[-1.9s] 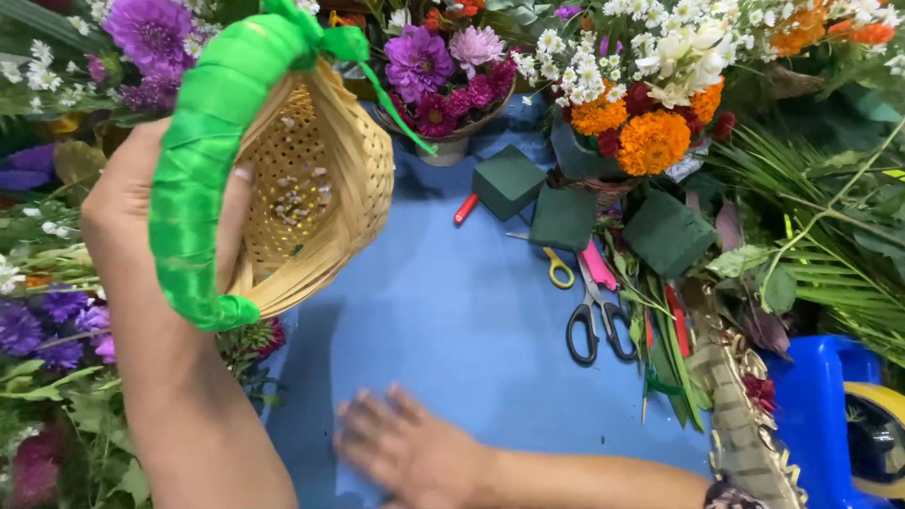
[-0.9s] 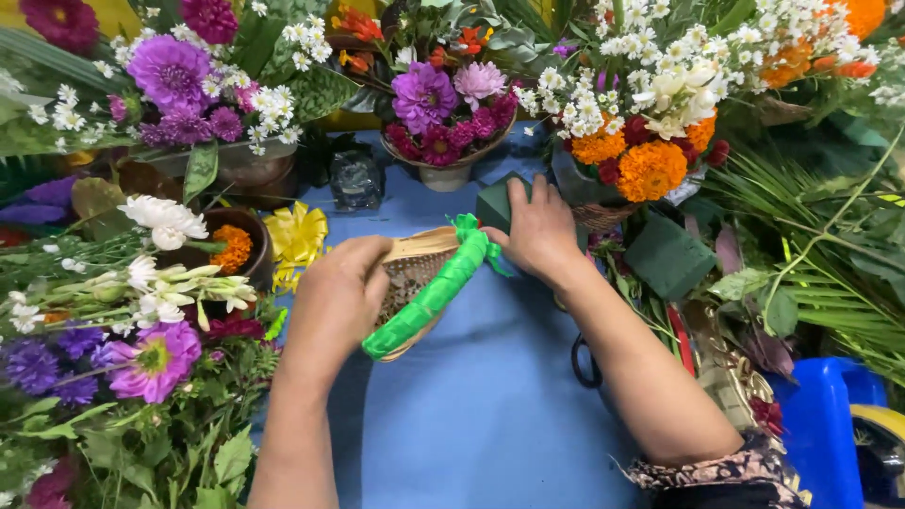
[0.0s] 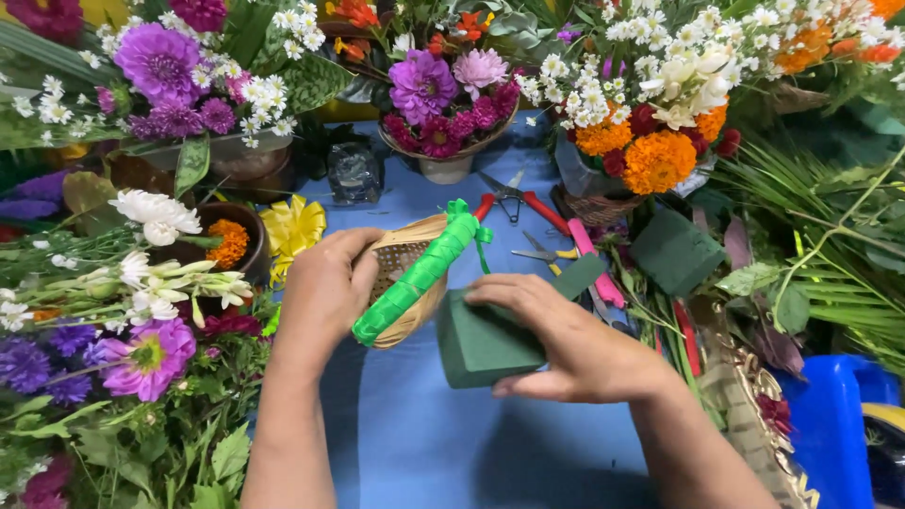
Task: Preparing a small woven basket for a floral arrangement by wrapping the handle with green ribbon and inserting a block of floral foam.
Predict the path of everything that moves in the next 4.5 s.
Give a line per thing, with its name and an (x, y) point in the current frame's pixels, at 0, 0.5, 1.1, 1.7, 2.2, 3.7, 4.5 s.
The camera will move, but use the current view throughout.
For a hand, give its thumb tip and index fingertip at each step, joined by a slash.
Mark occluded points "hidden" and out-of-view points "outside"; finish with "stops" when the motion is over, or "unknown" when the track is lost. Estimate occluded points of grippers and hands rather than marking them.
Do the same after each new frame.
woven basket with green ribbon handle: (410, 280) (443, 279) (444, 277) (434, 280) (432, 285) stops
green floral foam block: (488, 338) (471, 317) (490, 314) (484, 290) (456, 284) (452, 279) (451, 275)
left hand: (370, 257)/(382, 237) (401, 266)/(414, 243) (413, 263)/(418, 241) (411, 264)/(416, 244) (410, 265)/(416, 247) (414, 256)/(425, 250) (409, 256)/(417, 247)
right hand: (498, 397)/(475, 299) (464, 370)/(478, 272) (484, 366)/(512, 260) (482, 349)/(521, 243) (456, 332)/(492, 235) (449, 325)/(462, 226) (448, 322)/(448, 221)

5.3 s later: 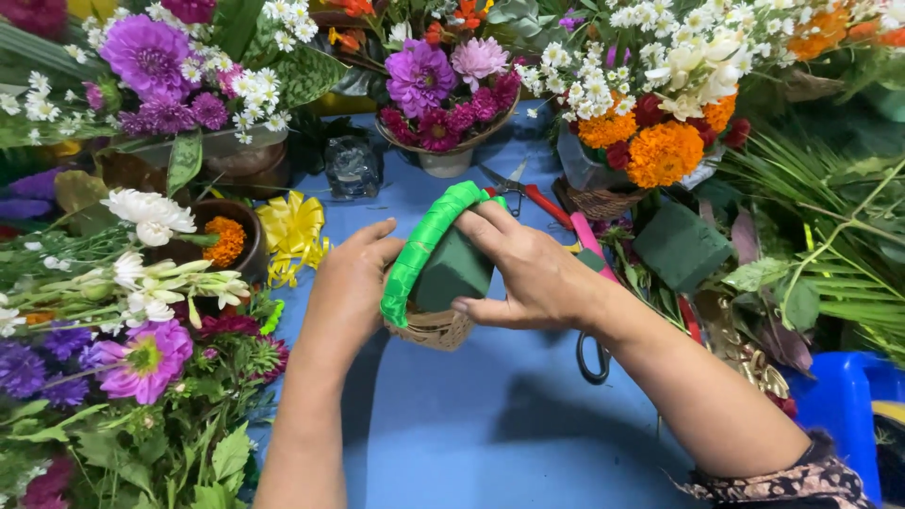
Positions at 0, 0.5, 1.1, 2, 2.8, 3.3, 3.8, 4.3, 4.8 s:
woven basket with green ribbon handle: (436, 280) (434, 281) (434, 277) (438, 276) (425, 267) (422, 254) (417, 256) (418, 256) (425, 278)
green floral foam block: (454, 273) (451, 277) (450, 269) (454, 259) (433, 237) (427, 240) (418, 242) (422, 248) (434, 263)
left hand: (411, 259)/(417, 255) (414, 277)/(420, 263) (408, 269)/(423, 263) (400, 289)/(402, 290) (334, 248)/(340, 233) (426, 321)/(433, 303) (422, 319)/(434, 298) (429, 327)/(442, 301) (353, 284)/(355, 267)
right hand: (456, 306)/(445, 217) (454, 307)/(437, 223) (451, 301)/(445, 215) (435, 295)/(441, 214) (448, 266)/(462, 201) (447, 264)/(465, 228) (448, 266)/(451, 226) (449, 269)/(447, 222) (472, 284)/(465, 234)

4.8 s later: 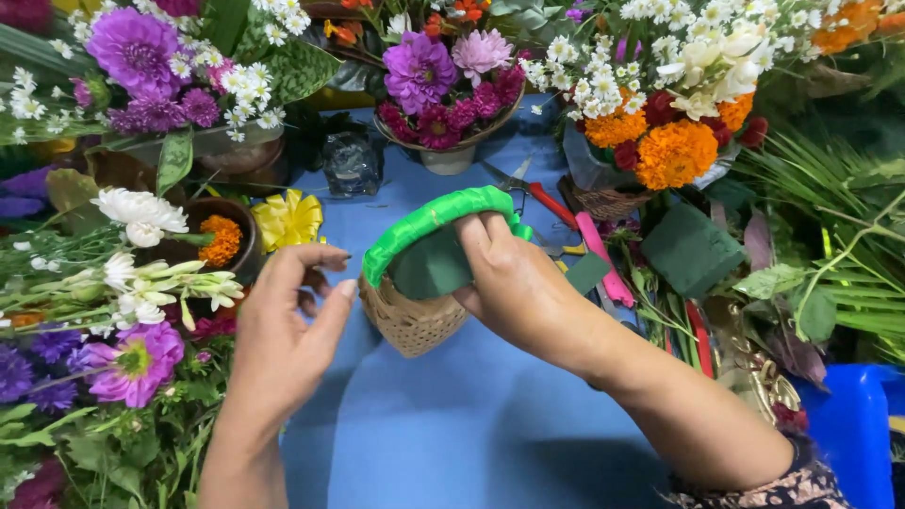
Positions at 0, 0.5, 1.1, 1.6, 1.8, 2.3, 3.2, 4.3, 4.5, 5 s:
green floral foam block: (430, 264) (426, 277) (417, 274) (419, 279) (414, 281) (410, 275) (417, 280) (418, 286) (422, 288) (414, 286)
left hand: (343, 288)/(346, 270) (381, 312)/(380, 290) (370, 299)/(365, 280) (383, 305)/(372, 284) (380, 306)/(369, 283) (385, 306)/(370, 285) (393, 312)/(373, 298) (388, 325)/(385, 324) (390, 323)/(378, 317) (373, 320)/(375, 303)
right hand: (469, 286)/(462, 235) (456, 293)/(451, 238) (465, 297)/(430, 235) (444, 309)/(409, 250) (451, 307)/(405, 252) (428, 300)/(397, 250) (440, 306)/(408, 259) (434, 310)/(418, 258) (437, 314)/(426, 262) (427, 318)/(410, 260)

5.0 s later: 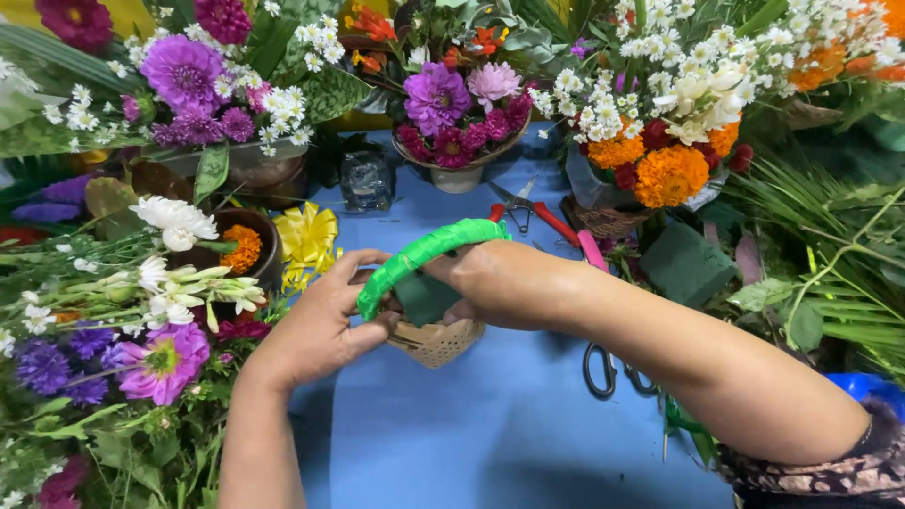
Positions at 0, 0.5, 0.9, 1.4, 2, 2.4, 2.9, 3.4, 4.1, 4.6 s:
woven basket with green ribbon handle: (430, 300) (427, 296) (440, 291) (439, 295) (438, 294) (443, 292) (447, 297) (441, 307) (449, 310) (447, 316)
green floral foam block: (427, 294) (422, 278) (434, 271) (428, 279) (428, 279) (431, 281) (441, 296) (441, 296) (441, 296) (441, 310)
left hand: (391, 323)/(392, 308) (378, 279)/(366, 267) (419, 321)/(399, 305) (428, 319)/(401, 318) (428, 319)/(396, 329) (432, 316)/(401, 316) (428, 318)/(400, 320) (432, 312)/(398, 330) (426, 317)/(402, 315) (428, 315)/(400, 315)
right hand: (441, 323)/(425, 268) (435, 309)/(440, 258) (453, 303)/(449, 244) (452, 307)/(441, 253) (463, 300)/(456, 267) (480, 294)/(459, 271) (500, 308)/(482, 304) (475, 326)/(466, 322) (502, 261)/(482, 238) (497, 314)/(468, 281)

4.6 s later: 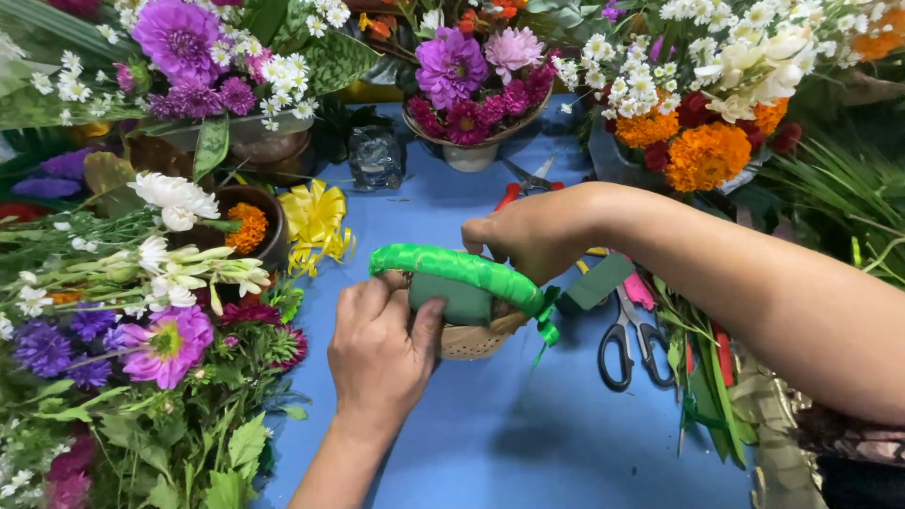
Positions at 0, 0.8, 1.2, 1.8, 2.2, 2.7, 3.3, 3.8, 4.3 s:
green floral foam block: (452, 297) (460, 308) (465, 299) (467, 299) (471, 289) (475, 292) (470, 291) stops
left hand: (439, 302)/(410, 301) (461, 301)/(421, 313) (483, 304)/(430, 300) (485, 296)/(439, 274) (492, 293)/(437, 251) (499, 297)/(432, 272) (467, 317)/(433, 266) (466, 316)/(443, 267) (470, 309)/(444, 262)
right hand: (511, 302)/(481, 265) (526, 301)/(464, 266) (523, 307)/(478, 266) (513, 330)/(474, 274) (506, 304)/(475, 270) (497, 325)/(485, 282) (515, 312)/(466, 275) (490, 309)/(483, 283) (492, 312)/(481, 274)

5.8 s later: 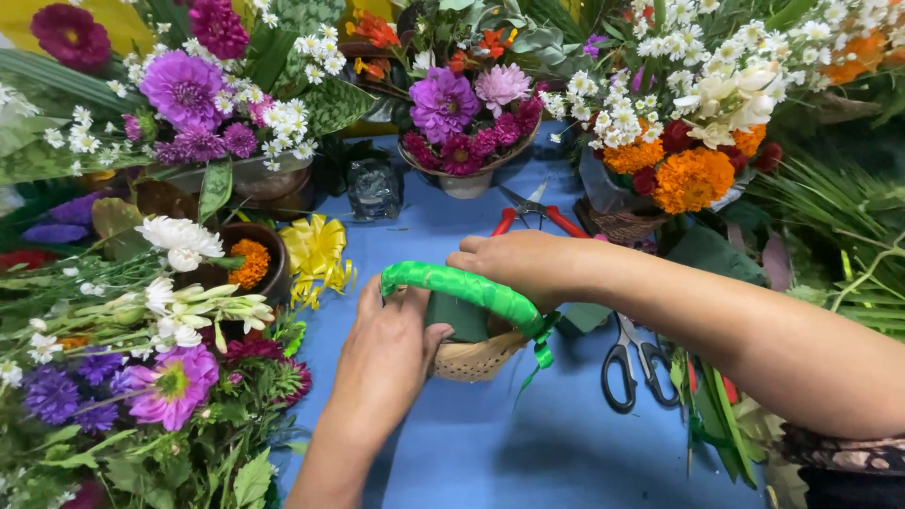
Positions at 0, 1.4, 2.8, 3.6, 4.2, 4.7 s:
woven basket with green ribbon handle: (465, 321) (466, 316) (500, 308) (491, 305) (490, 301) (486, 296)
left hand: (447, 331)/(426, 295) (413, 339)/(369, 309) (498, 358)/(444, 292) (495, 360)/(431, 281) (492, 358)/(429, 272) (496, 359)/(419, 267)
right hand: (493, 316)/(470, 284) (483, 312)/(462, 298) (525, 316)/(482, 281) (479, 323)/(453, 302) (475, 307)/(479, 303) (466, 283)/(470, 283)

